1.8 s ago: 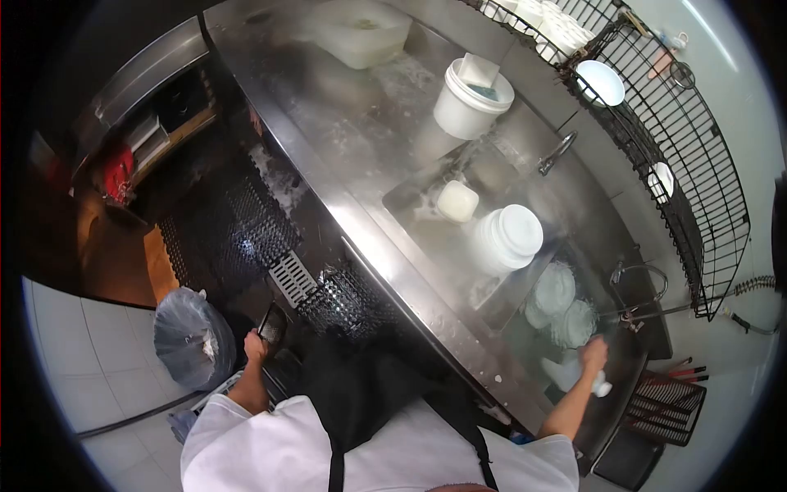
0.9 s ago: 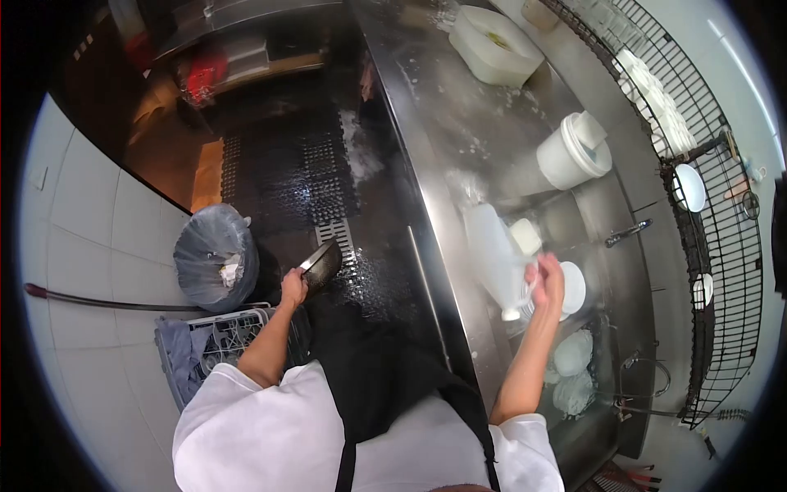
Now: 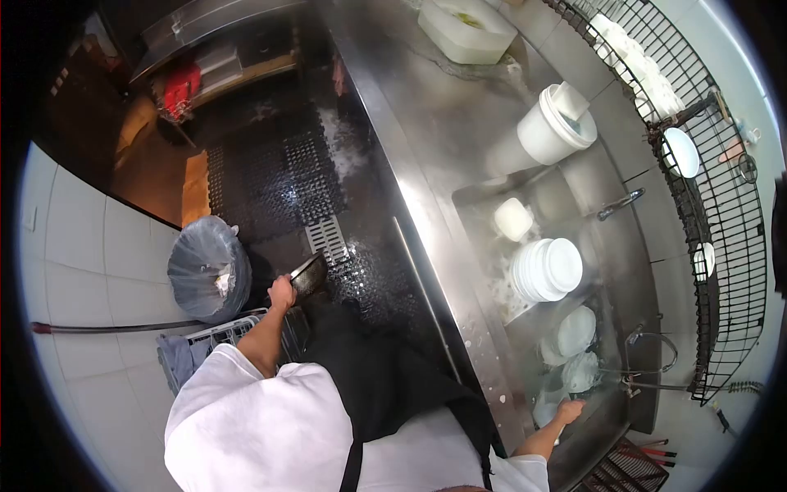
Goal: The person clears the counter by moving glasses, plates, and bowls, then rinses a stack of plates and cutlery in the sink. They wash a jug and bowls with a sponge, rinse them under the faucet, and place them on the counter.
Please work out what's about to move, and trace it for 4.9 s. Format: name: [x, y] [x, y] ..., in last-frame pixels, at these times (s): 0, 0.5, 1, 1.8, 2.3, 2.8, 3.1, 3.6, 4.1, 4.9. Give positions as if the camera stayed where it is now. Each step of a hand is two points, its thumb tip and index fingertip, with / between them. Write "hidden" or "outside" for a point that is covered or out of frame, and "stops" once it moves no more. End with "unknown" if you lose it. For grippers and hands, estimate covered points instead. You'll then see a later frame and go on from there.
translucent cut plastic jug: [553, 399] [578, 363] [519, 218] [549, 404] [576, 338] [534, 194] [577, 303] [552, 394] [585, 358] [485, 201]
stainless steel bowl: [307, 276] [298, 277] [300, 276] [311, 281] [311, 272] [303, 273] [290, 253] [347, 141] [436, 104] [505, 80]
left hand: [292, 291]/[290, 280] [285, 291]/[281, 281] [286, 293]/[284, 283] [296, 293]/[296, 283] [295, 289]/[293, 280] [287, 293]/[285, 287] [277, 281]/[276, 271] [329, 180]/[336, 173] [421, 126]/[433, 120] [463, 151]/[468, 135]
right hand: [569, 401]/[576, 401] [588, 394]/[589, 398] [557, 229]/[556, 232] [571, 396]/[577, 396] [592, 365]/[593, 368] [583, 196]/[581, 206] [606, 313]/[608, 317] [572, 393]/[581, 394] [590, 387]/[589, 390] [514, 225]/[525, 229]

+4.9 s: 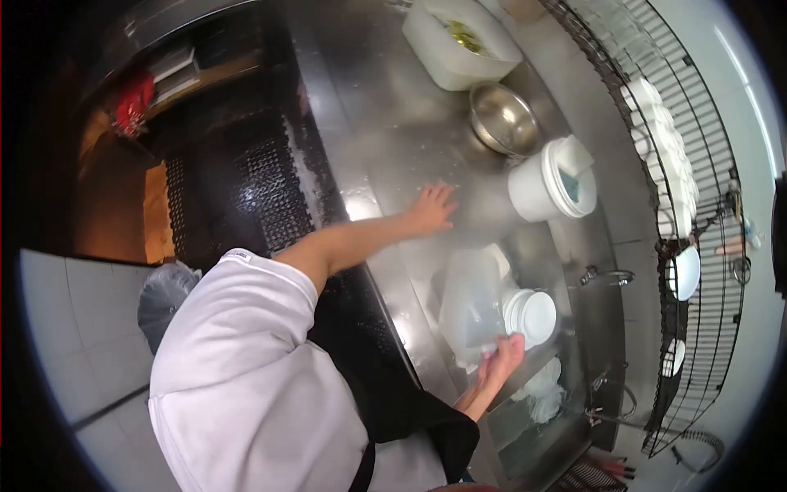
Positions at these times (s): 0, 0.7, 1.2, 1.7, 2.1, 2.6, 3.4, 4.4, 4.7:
translucent cut plastic jug: [472, 307] [352, 98] [319, 24] outside [363, 90] [463, 360] [526, 426] [524, 415] [524, 415]
left hand: [450, 223]/[457, 201] [337, 73]/[336, 59] [309, 7]/outside [306, 3]/outside [336, 28]/[328, 18] [401, 134]/[392, 109] [481, 284]/[496, 277] [467, 308]/[468, 306] [469, 314]/[468, 310]
right hand: [500, 338]/[511, 345] [389, 102]/[396, 104] [349, 17]/[348, 20] outside [391, 92]/[397, 96] [468, 403]/[471, 409] [521, 429]/[534, 431] [505, 413]/[520, 411] [504, 413]/[520, 411]

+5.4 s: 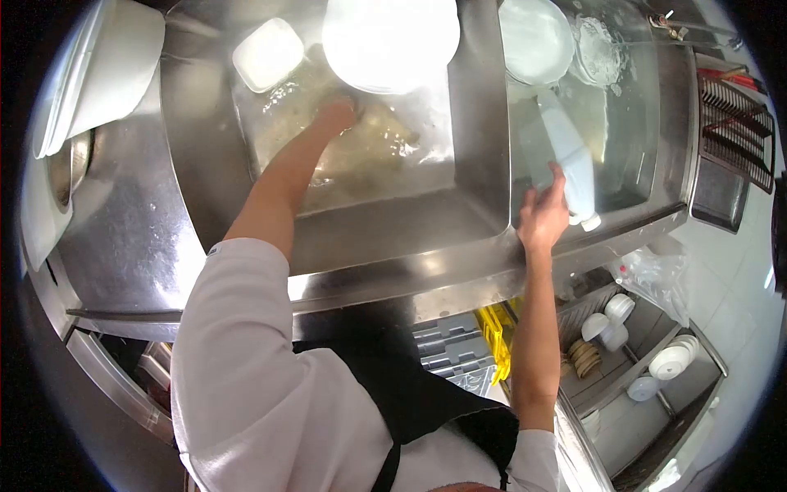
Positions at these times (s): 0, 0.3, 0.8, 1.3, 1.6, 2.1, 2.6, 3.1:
translucent cut plastic jug: [568, 160] [570, 161] [572, 172] [568, 182] [571, 215] [320, 392] [193, 414] hidden
left hand: [353, 108]/[347, 107] [354, 119]/[351, 115] [388, 150]/[386, 149] [370, 176]/[370, 169] [440, 155]/[449, 148] [213, 314]/[212, 306] [248, 365]/[245, 362] [325, 404]/[331, 406]
right hand: [536, 191]/[555, 166] [536, 191]/[555, 165] [537, 193]/[556, 168] [614, 185]/[622, 178] [634, 222]/[645, 215] [325, 416]/[313, 402] [171, 451]/[176, 446] [626, 191]/[634, 189]

